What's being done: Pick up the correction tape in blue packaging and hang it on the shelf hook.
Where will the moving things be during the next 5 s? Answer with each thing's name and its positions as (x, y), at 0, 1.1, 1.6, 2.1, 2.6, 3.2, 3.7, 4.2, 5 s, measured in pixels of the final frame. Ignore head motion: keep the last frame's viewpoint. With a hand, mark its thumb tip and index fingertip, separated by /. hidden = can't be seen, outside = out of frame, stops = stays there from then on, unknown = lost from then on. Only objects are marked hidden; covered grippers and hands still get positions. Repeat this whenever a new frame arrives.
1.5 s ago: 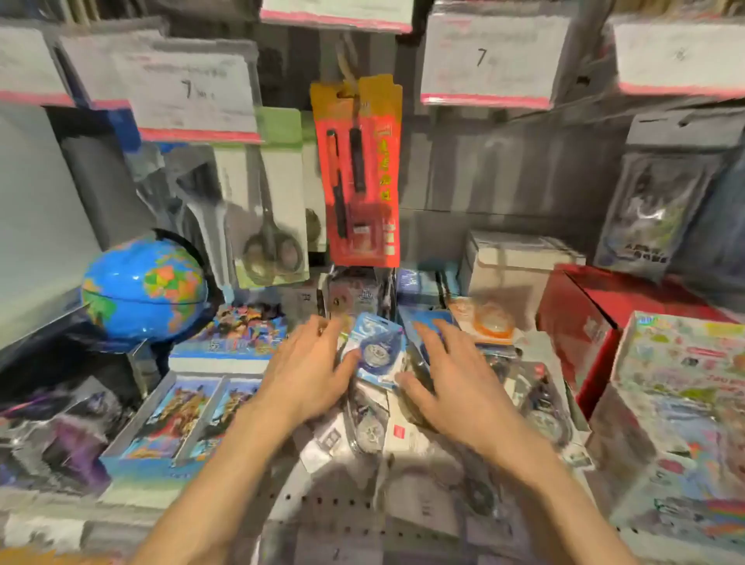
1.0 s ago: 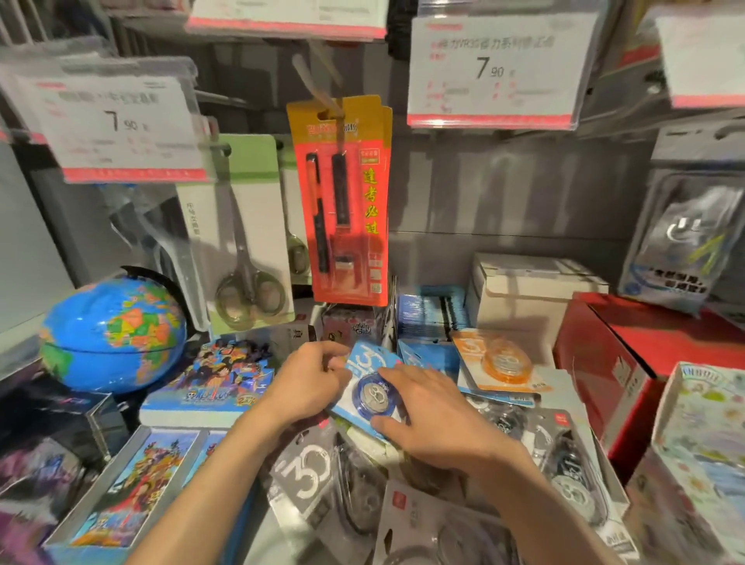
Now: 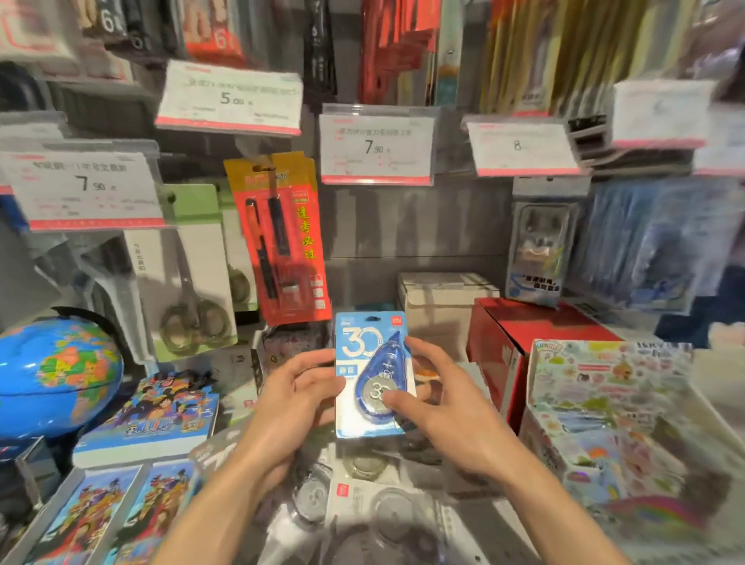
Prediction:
blue correction tape pack: (372, 374) (670, 246) (656, 230) (622, 225) (608, 234) (551, 220) (533, 218) stops
left hand: (344, 384)/(344, 358) (625, 176)/(627, 137) (632, 121)/(625, 95) (621, 128)/(624, 95) (591, 257)/(597, 228) (531, 249)/(528, 193) (506, 277)/(500, 235) (348, 364)/(352, 344) (350, 382)/(342, 394)
right hand: (386, 397)/(399, 341) (720, 272)/(704, 199) (699, 256)/(708, 184) (661, 248)/(663, 187) (647, 253)/(664, 197) (583, 239)/(587, 203) (568, 277)/(571, 243) (448, 355)/(447, 343) (401, 396)/(402, 382)

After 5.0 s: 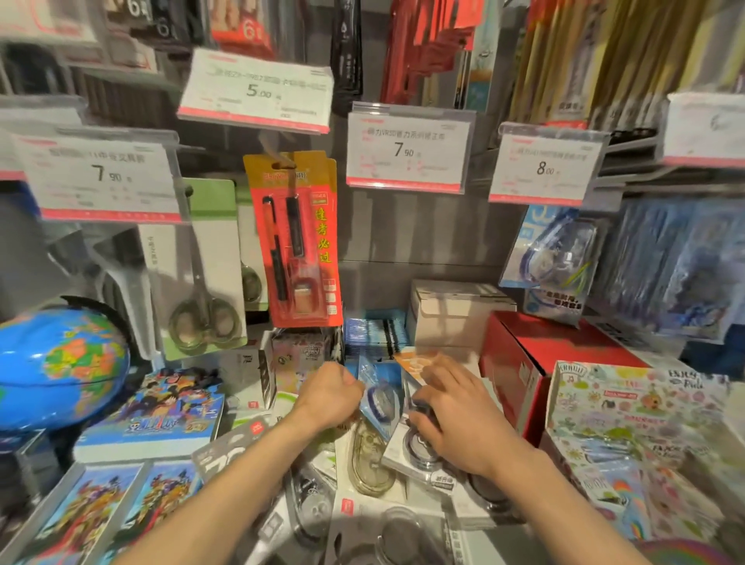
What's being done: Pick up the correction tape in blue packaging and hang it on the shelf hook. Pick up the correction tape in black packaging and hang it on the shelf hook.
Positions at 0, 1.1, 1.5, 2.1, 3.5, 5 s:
blue correction tape pack: (381, 398) (537, 334) (667, 295) (669, 281) (578, 247) (559, 238)
black correction tape pack: (419, 446) (620, 489) (620, 489) (620, 489) (620, 489) (459, 463)
white 6.00 price tag: (707, 128) (707, 128) (707, 128) (718, 118) (718, 130) (718, 130)
left hand: (356, 391)/(347, 404) (513, 369)/(509, 362) (649, 271)/(647, 263) (711, 127)/(700, 101) (577, 263)/(582, 198) (430, 442)/(409, 452)
right hand: (408, 410)/(409, 395) (575, 353)/(592, 293) (725, 314)/outside outside (629, 276)/(646, 217) (448, 467)/(446, 433)

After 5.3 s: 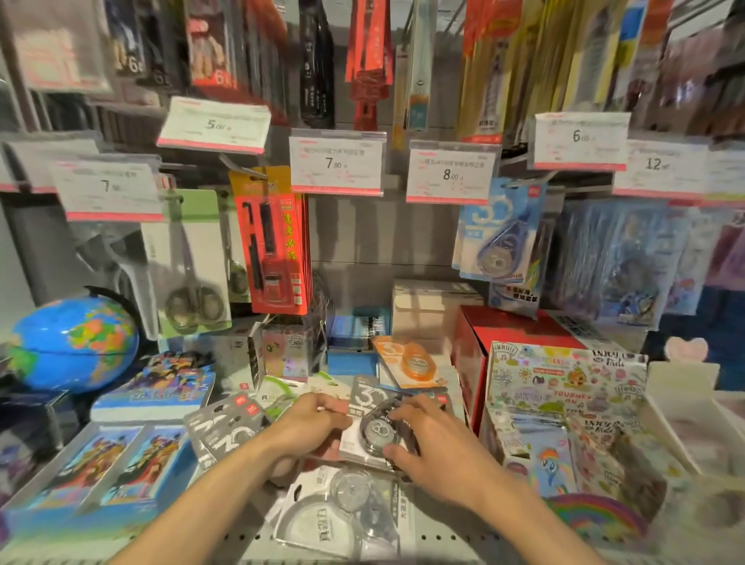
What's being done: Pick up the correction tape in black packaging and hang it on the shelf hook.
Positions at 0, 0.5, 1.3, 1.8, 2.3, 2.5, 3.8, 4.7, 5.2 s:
black correction tape pack: (380, 425) (340, 395) (292, 276) (380, 260) (354, 234) (350, 231) (343, 230) stops
black correction tape pack: (433, 437) (433, 437) (433, 437) (433, 437) (433, 437) (433, 437) (433, 437) (404, 452) (302, 432)
white 7.90 price tag: (336, 164) (336, 164) (336, 164) (340, 157) (336, 136) (336, 140) (337, 163) stops
left hand: (347, 424)/(346, 414) (306, 413)/(302, 397) (258, 285)/(256, 273) (296, 178)/(301, 183) (279, 140)/(289, 171) (279, 146)/(291, 167) (338, 324)/(336, 290) (377, 447)/(372, 429) (275, 425)/(278, 411)
right hand: (384, 445)/(391, 412) (355, 405)/(372, 350) (308, 307)/(322, 276) (392, 281)/(412, 242) (363, 245)/(386, 212) (359, 239)/(383, 208) (383, 324)/(388, 306) (395, 440)/(404, 445) (305, 416)/(315, 391)

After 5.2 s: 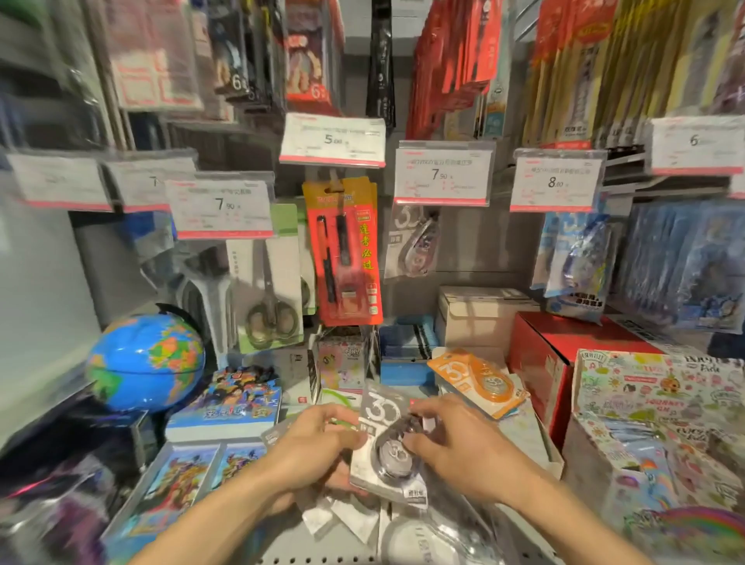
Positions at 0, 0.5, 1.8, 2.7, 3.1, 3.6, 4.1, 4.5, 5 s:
black correction tape pack: (390, 447) (440, 328) (436, 254) (417, 243) stops
black correction tape pack: (357, 468) (357, 468) (357, 468) (357, 468) (357, 468) (322, 471) (309, 394) (431, 327) (482, 265)
left hand: (368, 441)/(365, 426) (408, 333)/(405, 321) (388, 204)/(395, 210) (403, 297)/(396, 259) (340, 426)/(334, 397) (309, 429)/(308, 399) (285, 350)/(296, 331) (390, 285)/(398, 270) (389, 188)/(397, 191)
right hand: (401, 432)/(401, 405) (456, 345)/(465, 315) (454, 250)/(470, 210) (445, 273)/(463, 244) (400, 411)/(401, 406) (334, 501)/(354, 448) (326, 419)/(341, 365) (442, 356)/(447, 327) (485, 294)/(499, 267)

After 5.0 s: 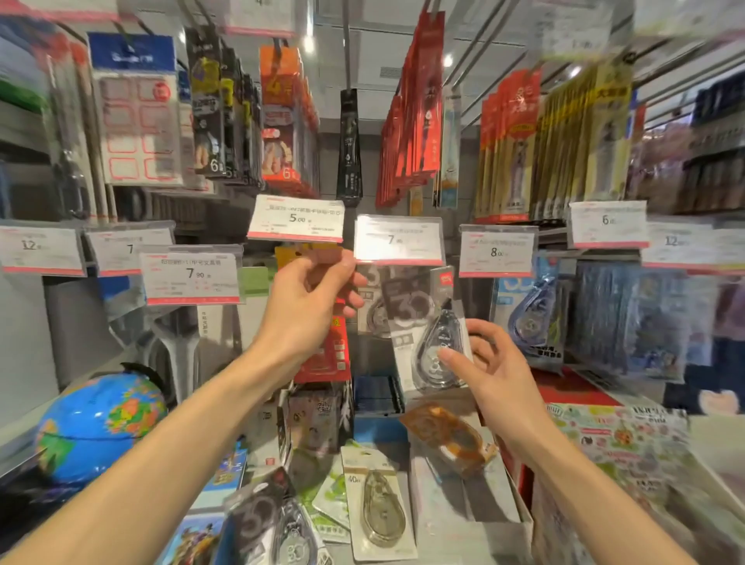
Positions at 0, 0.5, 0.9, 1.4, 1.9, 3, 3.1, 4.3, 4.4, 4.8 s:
black correction tape pack: (427, 332) (399, 301) (391, 312) (388, 312) (381, 309) (367, 295) (367, 295) (367, 295) (367, 295) hidden
black correction tape pack: (277, 522) (277, 522) (277, 522) (277, 522) (277, 522) (262, 531) (261, 526) (421, 319) (415, 310) (399, 308)
white 7.90 price tag: (399, 240) (403, 229) (401, 241) (401, 241) (401, 241) (401, 241) (401, 241) (403, 224) (405, 222) (400, 240)
left hand: (348, 259)/(356, 261) (352, 236)/(361, 249) (350, 286)/(354, 273) (357, 326)/(355, 266) (359, 333)/(354, 283) (264, 483)/(274, 448) (263, 478)/(275, 444) (376, 291)/(365, 223) (377, 295)/(366, 221) (370, 296)/(356, 225)
right hand: (442, 353)/(455, 327) (414, 313)/(433, 294) (406, 318)/(425, 297) (403, 325)/(430, 276) (402, 339)/(420, 293) outside/(296, 496) (273, 553)/(297, 497) (433, 339)/(441, 303) (424, 326)/(435, 293) (402, 308)/(422, 274)

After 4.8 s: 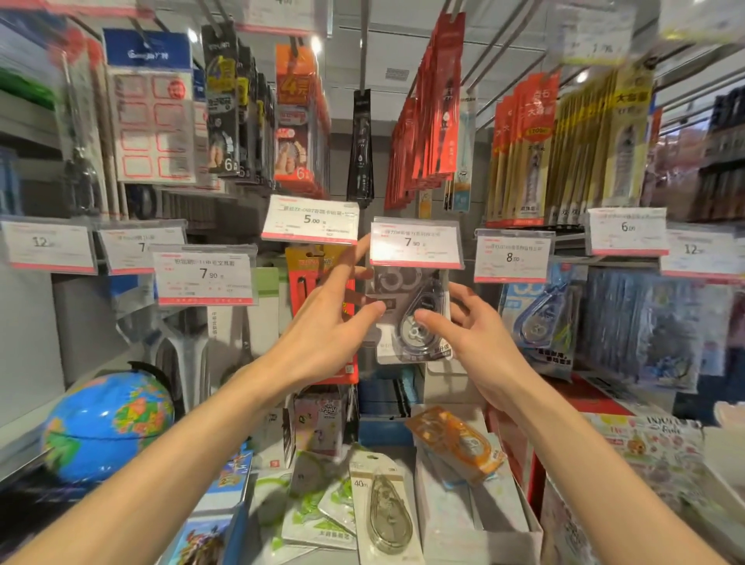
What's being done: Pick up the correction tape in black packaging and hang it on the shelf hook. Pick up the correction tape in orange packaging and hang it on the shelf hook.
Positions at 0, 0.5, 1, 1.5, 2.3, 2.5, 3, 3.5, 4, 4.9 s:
blue correction tape pack: hidden hidden hidden (402, 431) (438, 435) (431, 429) (378, 420) (429, 424) (654, 383) (706, 321)
black correction tape pack: (412, 312) (399, 313) (398, 308) (395, 302) stops
orange correction tape pack: (455, 441) (455, 441) (455, 441) (435, 435) (461, 421) (451, 420) (429, 427) (527, 448) outside outside
white 6.00 price tag: (629, 231) (629, 231) (629, 231) (629, 231) (629, 231) (629, 231) (629, 231) (629, 231) (629, 231) (655, 223)
left hand: (384, 299)/(372, 227) (377, 321)/(377, 263) (373, 332)/(371, 270) (402, 446)/(404, 442) (436, 449)/(436, 450) (421, 443)/(422, 443) (361, 438)/(364, 437) (407, 450)/(405, 447) (571, 414)/(568, 413) (611, 236)/(612, 218)
right hand: (415, 312)/(435, 278) (411, 318)/(431, 276) (415, 332)/(435, 280) (430, 475)/(441, 425) (454, 440)/(457, 414) (451, 441)/(450, 423) (429, 423)/(443, 432) (448, 422)/(448, 397) (621, 399)/(623, 354) (668, 330)/(667, 281)

